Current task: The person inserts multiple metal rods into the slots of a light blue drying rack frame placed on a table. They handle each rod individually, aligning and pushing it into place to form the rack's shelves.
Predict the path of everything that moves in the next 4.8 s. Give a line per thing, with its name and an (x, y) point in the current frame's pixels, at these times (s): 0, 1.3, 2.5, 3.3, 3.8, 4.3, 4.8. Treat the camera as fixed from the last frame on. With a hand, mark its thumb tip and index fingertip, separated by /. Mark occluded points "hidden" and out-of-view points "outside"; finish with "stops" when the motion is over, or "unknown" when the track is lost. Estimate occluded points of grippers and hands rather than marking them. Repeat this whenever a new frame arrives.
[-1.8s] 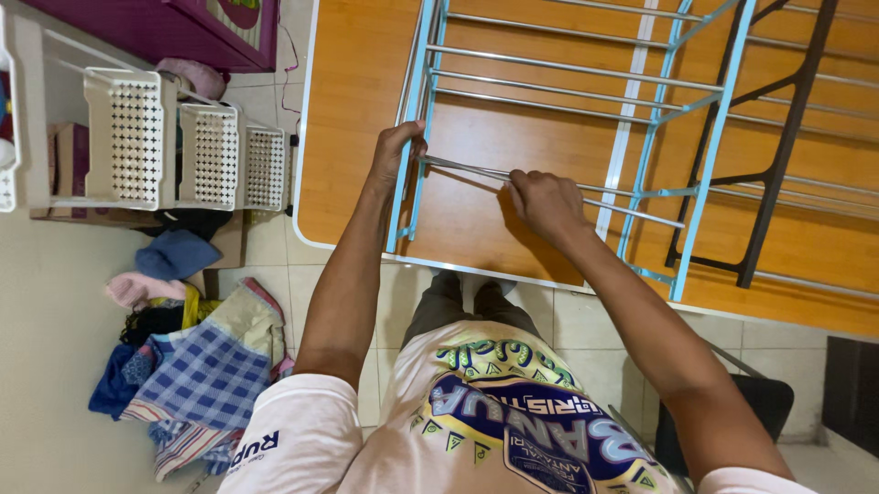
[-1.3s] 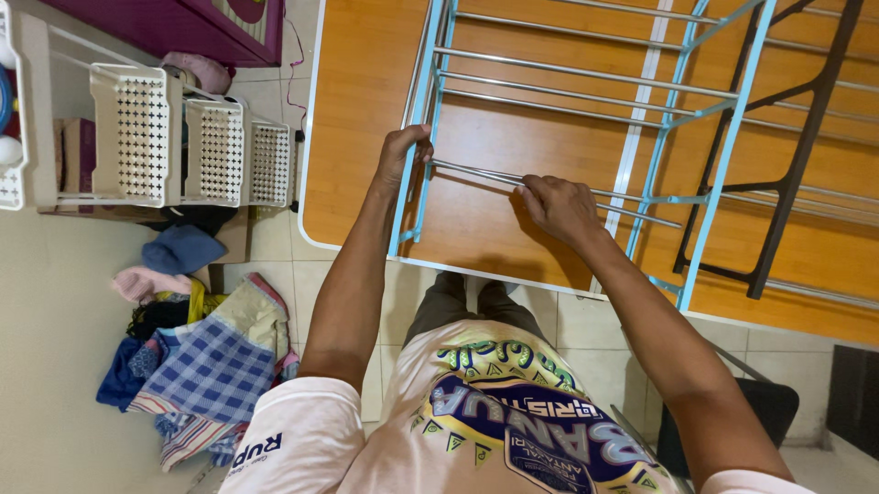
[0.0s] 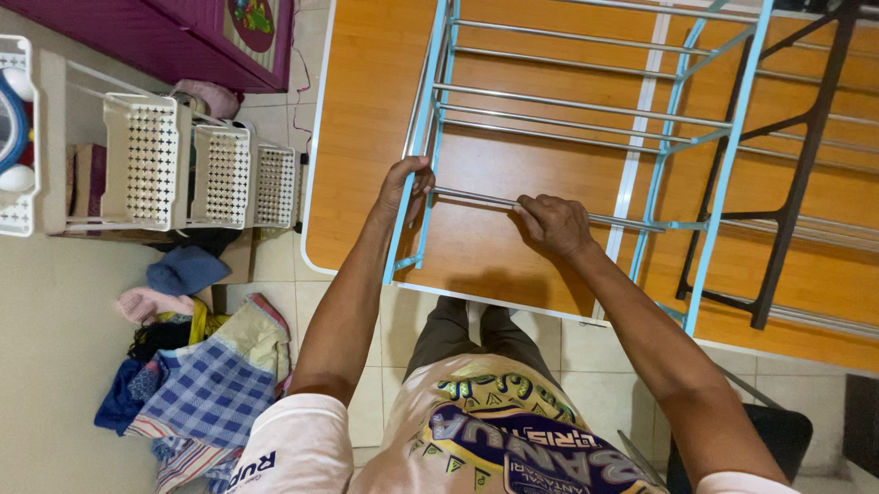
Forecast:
silver metal rod: (547, 210) (552, 209) (576, 203) (543, 201) stops
left hand: (424, 157)/(411, 181) (421, 148)/(415, 179) (568, 228)/(557, 194) (655, 224)/(649, 203) (670, 215)/(651, 217) stops
right hand: (515, 209)/(520, 202) (513, 208)/(522, 207) (698, 256)/(701, 250) (745, 185)/(703, 204) (733, 186)/(701, 212) (731, 184)/(701, 212) (723, 178)/(682, 188)

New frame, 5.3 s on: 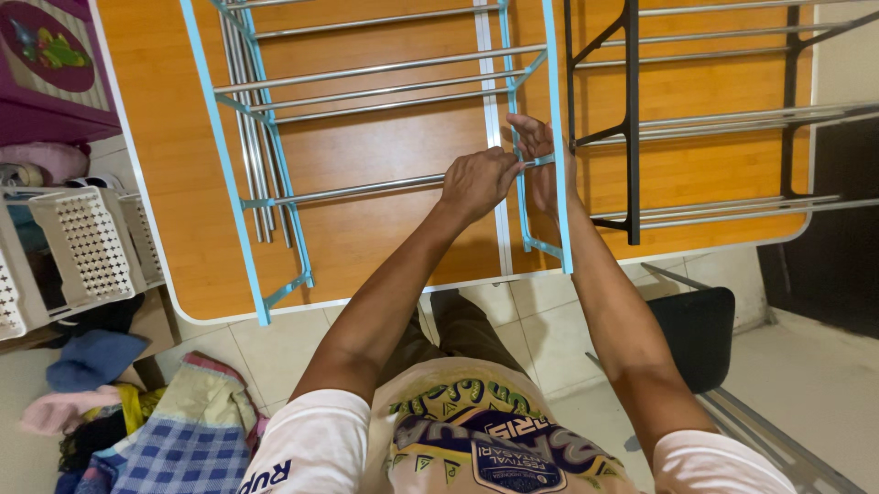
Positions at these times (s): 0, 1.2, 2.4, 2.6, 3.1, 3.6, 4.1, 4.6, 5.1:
silver metal rod: (398, 182) (359, 244) stops
silver metal rod: hidden hidden hidden hidden (234, 168) (213, 174) (142, 164) (337, 173) (428, 222)
left hand: (522, 165)/(510, 172) (320, 228)/(279, 188) (239, 257)/(209, 245) (243, 251)/(225, 243) (255, 246)/(257, 250) (222, 256)/(234, 265) (133, 264)/(157, 292) (254, 229)/(240, 241) (346, 239)/(321, 230)
right hand: (555, 121)/(517, 116) (471, 144)/(487, 96) (177, 136)/(147, 122) (213, 111)/(209, 114) (226, 167)/(233, 153) (233, 145)/(227, 135) (139, 127)/(175, 103) (359, 180)/(406, 153) (394, 228)/(424, 222)

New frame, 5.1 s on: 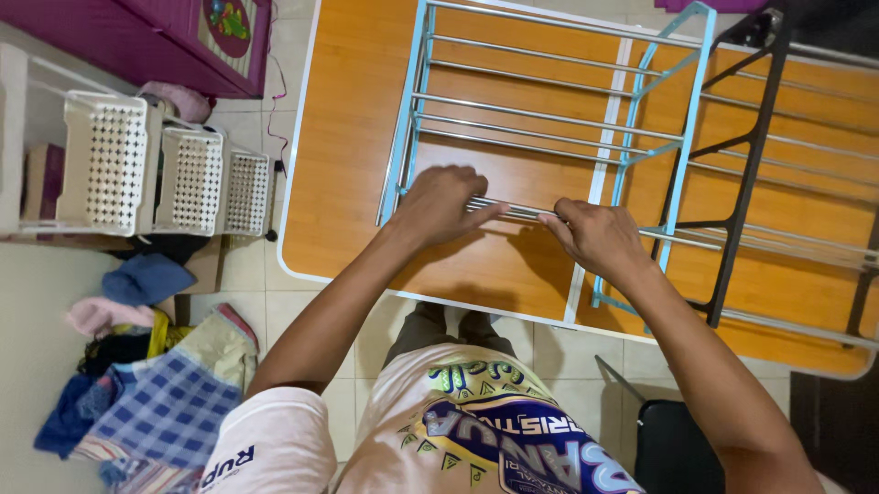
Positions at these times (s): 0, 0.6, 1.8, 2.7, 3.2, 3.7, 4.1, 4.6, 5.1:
silver metal rod: (577, 221) (548, 204) (529, 205) (525, 202) (524, 208) (523, 207) (523, 207) (517, 208) (511, 206)
left hand: (504, 212)/(476, 200) (389, 206)/(361, 176) (382, 193)/(379, 180) (385, 194)/(382, 177) (389, 199)/(359, 171) (512, 211)/(501, 171) (594, 224)/(591, 184) (644, 227)/(622, 229) (633, 223)/(609, 227)
right hand: (542, 218)/(566, 222) (514, 208)/(540, 213) (493, 206)/(520, 209) (488, 203)/(509, 206) (506, 201)/(519, 180) (638, 212)/(659, 196) (684, 225)/(684, 217) (661, 230)/(649, 211) (656, 232)/(647, 209)

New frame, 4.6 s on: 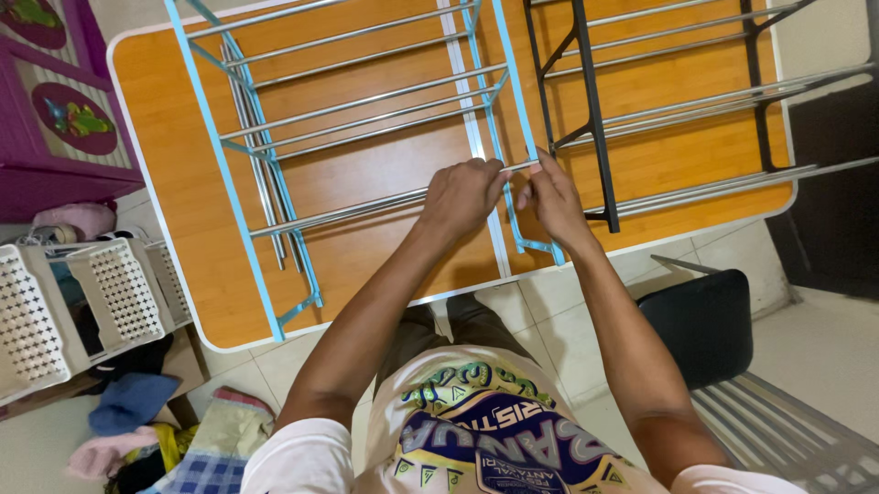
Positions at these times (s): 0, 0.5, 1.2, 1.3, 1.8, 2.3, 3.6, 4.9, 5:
silver metal rod: (394, 198) (387, 199) (379, 194) (380, 194) (379, 194) (375, 194) (385, 223) stops
left hand: (510, 172)/(495, 179) (500, 171)/(484, 182) (494, 166)/(480, 176) (494, 166)/(479, 178) (494, 167)/(478, 177) (495, 170)/(481, 176) (418, 211)/(399, 175) (212, 299)/(185, 285) (223, 291)/(197, 279)
right hand: (535, 164)/(522, 147) (535, 166)/(522, 145) (529, 164)/(517, 142) (529, 164)/(516, 142) (529, 165)/(518, 145) (522, 170)/(507, 149) (534, 166)/(560, 136) (184, 205)/(149, 182) (210, 183)/(188, 166)

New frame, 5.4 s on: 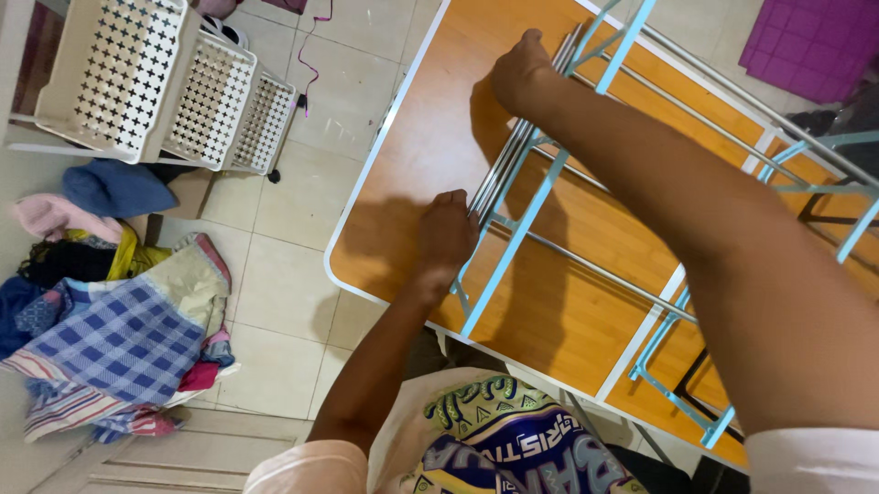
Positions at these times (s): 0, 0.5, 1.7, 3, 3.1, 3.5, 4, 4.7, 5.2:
silver metal rod: (515, 136) (513, 135) (592, 156) (584, 323) (585, 318) (579, 284) (559, 272) stops
left hand: (474, 213)/(463, 205) (472, 209)/(465, 213) (527, 176)/(478, 185) (571, 316)/(522, 295) (571, 306)/(530, 289) (499, 268)/(486, 266) (429, 192)/(460, 206) (442, 181)/(450, 205) (442, 183)/(449, 206)
right hand: (519, 103)/(517, 85) (488, 115)/(499, 93) (627, 172)/(660, 168) (590, 334)/(595, 331) (579, 320)/(580, 308) (565, 278)/(564, 274) (542, 267)/(543, 269) stops

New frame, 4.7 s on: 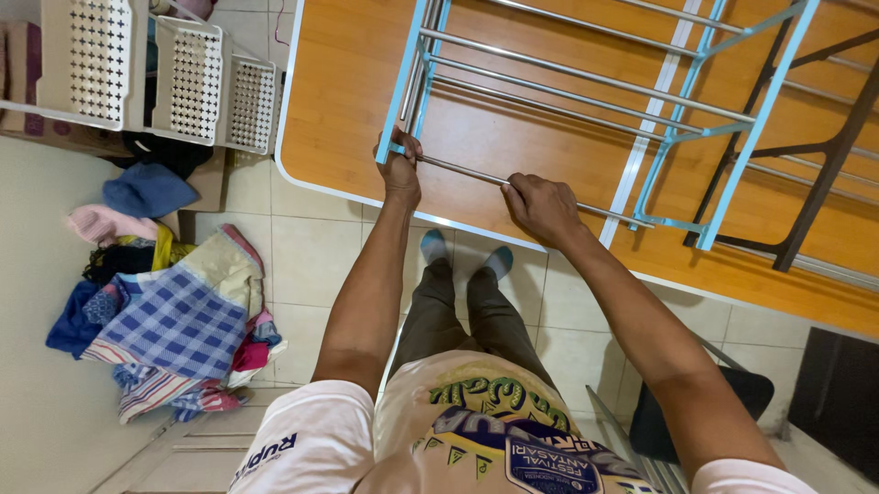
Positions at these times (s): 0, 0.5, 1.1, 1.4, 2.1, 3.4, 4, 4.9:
silver metal rod: (536, 191) (533, 191) (535, 192) (528, 191) (558, 197) (574, 213) (572, 208) (561, 207)
left hand: (389, 124)/(404, 148) (390, 126)/(403, 149) (391, 128)/(405, 140) (398, 144)/(406, 142) (516, 201)/(515, 196) (662, 237)/(651, 232) (664, 230)/(653, 225) (653, 236)/(645, 229)
right hand: (505, 187)/(515, 193) (503, 188)/(514, 193) (502, 188)/(514, 188) (508, 188)/(518, 186) (655, 251)/(657, 260) (710, 221)/(699, 237) (720, 220)/(711, 240) (692, 224)/(681, 239)

